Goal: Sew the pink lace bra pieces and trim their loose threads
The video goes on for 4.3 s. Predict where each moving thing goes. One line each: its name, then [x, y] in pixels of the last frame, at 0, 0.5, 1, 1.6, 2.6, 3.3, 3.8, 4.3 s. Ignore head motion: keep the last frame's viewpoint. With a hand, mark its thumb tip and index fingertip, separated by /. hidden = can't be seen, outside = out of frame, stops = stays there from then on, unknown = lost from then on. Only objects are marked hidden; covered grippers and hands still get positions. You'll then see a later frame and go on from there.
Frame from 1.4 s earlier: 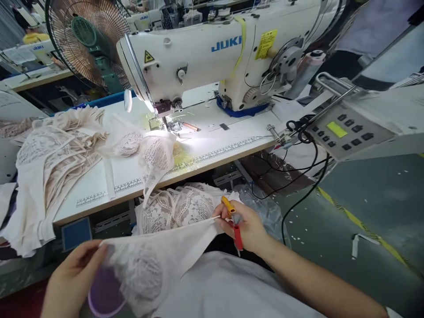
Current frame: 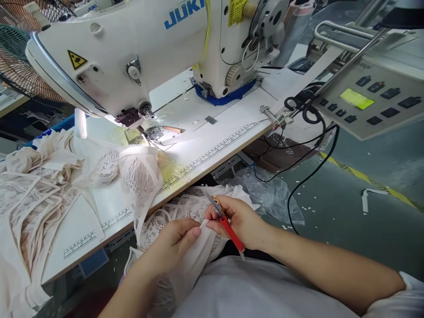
red and orange handled scissors: [224, 222] [221, 214] [225, 211] [231, 225] [236, 222] [235, 219] [224, 238] [223, 189]
pink lace bra piece: [185, 265] [186, 261] [191, 253] [179, 257] [182, 254] [164, 283] outside outside
left hand: [201, 229]/[199, 245] [198, 224]/[195, 243] [197, 221]/[198, 227] [188, 223]/[187, 227] [189, 221]/[188, 225] [130, 260]/[133, 254] unknown
right hand: [200, 232]/[216, 221] [199, 227]/[211, 216] [206, 226]/[215, 213] [223, 247]/[235, 227] [223, 233]/[243, 226] [217, 223]/[228, 222] [198, 248]/[213, 245] [206, 192]/[193, 180]

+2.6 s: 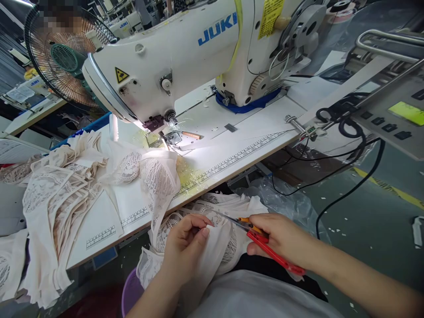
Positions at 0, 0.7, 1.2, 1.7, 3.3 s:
red and orange handled scissors: [256, 235] [256, 232] [248, 251] [246, 199] [218, 186]
pink lace bra piece: [205, 261] [181, 287] outside outside outside
pink lace bra piece: [148, 173] [148, 173] [148, 173] [148, 173] [165, 229]
left hand: [208, 227]/[207, 232] [147, 258]/[150, 252] unknown
right hand: [242, 245]/[264, 240] [235, 233]/[247, 234] [219, 257]/[233, 256] [226, 199]/[213, 186] [199, 200]/[206, 195]

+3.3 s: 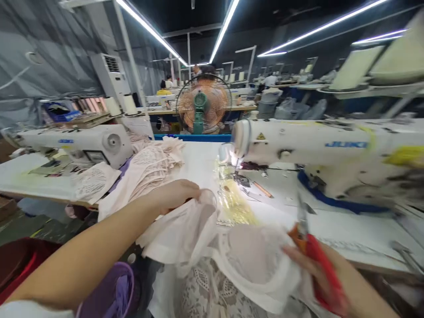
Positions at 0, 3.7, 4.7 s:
red and orange handled scissors: [309, 245] [286, 290] [327, 275]
pink lace bra piece: [219, 240] [215, 293] [278, 299]
left hand: [208, 196]/[200, 204] [205, 258]/[205, 262] [284, 275]/[277, 278]
right hand: [283, 242]/[282, 243] [269, 293]/[275, 301] [314, 275]/[322, 279]

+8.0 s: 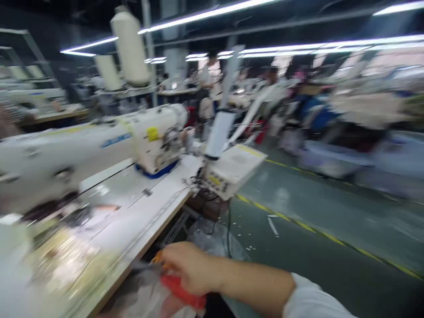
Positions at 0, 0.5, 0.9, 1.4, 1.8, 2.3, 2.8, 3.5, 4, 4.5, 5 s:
red and orange handled scissors: [167, 276] [178, 269] [187, 264] outside outside outside outside outside outside outside outside

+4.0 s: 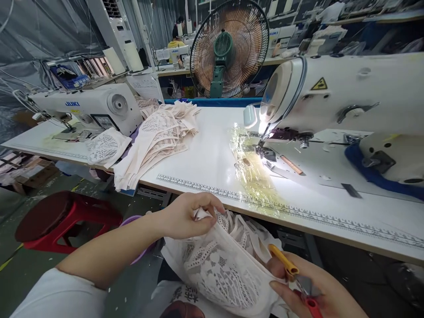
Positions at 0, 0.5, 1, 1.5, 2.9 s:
red and orange handled scissors: [299, 285] [313, 260] [309, 252] [306, 229] [302, 261]
pink lace bra piece: [229, 269] [233, 279] [244, 268] [255, 268] [232, 262]
left hand: [212, 220]/[223, 213] [250, 238]/[277, 244] [249, 233]/[256, 226] [261, 229]/[259, 243] [257, 231]/[245, 231]
right hand: [271, 275]/[275, 286] [268, 255]/[267, 244] [267, 236]/[279, 243] [266, 228]/[281, 229] [282, 272]/[316, 276]

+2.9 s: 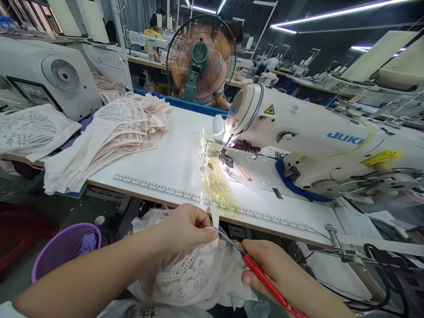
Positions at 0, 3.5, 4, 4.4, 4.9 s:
red and orange handled scissors: [248, 258] hidden hidden hidden [265, 172]
pink lace bra piece: [192, 274] [196, 177] [198, 156] [191, 143] [172, 156]
left hand: [217, 236]/[207, 238] [169, 136]/[165, 139] [164, 124]/[165, 123] [152, 108]/[160, 102] [149, 121]/[157, 115]

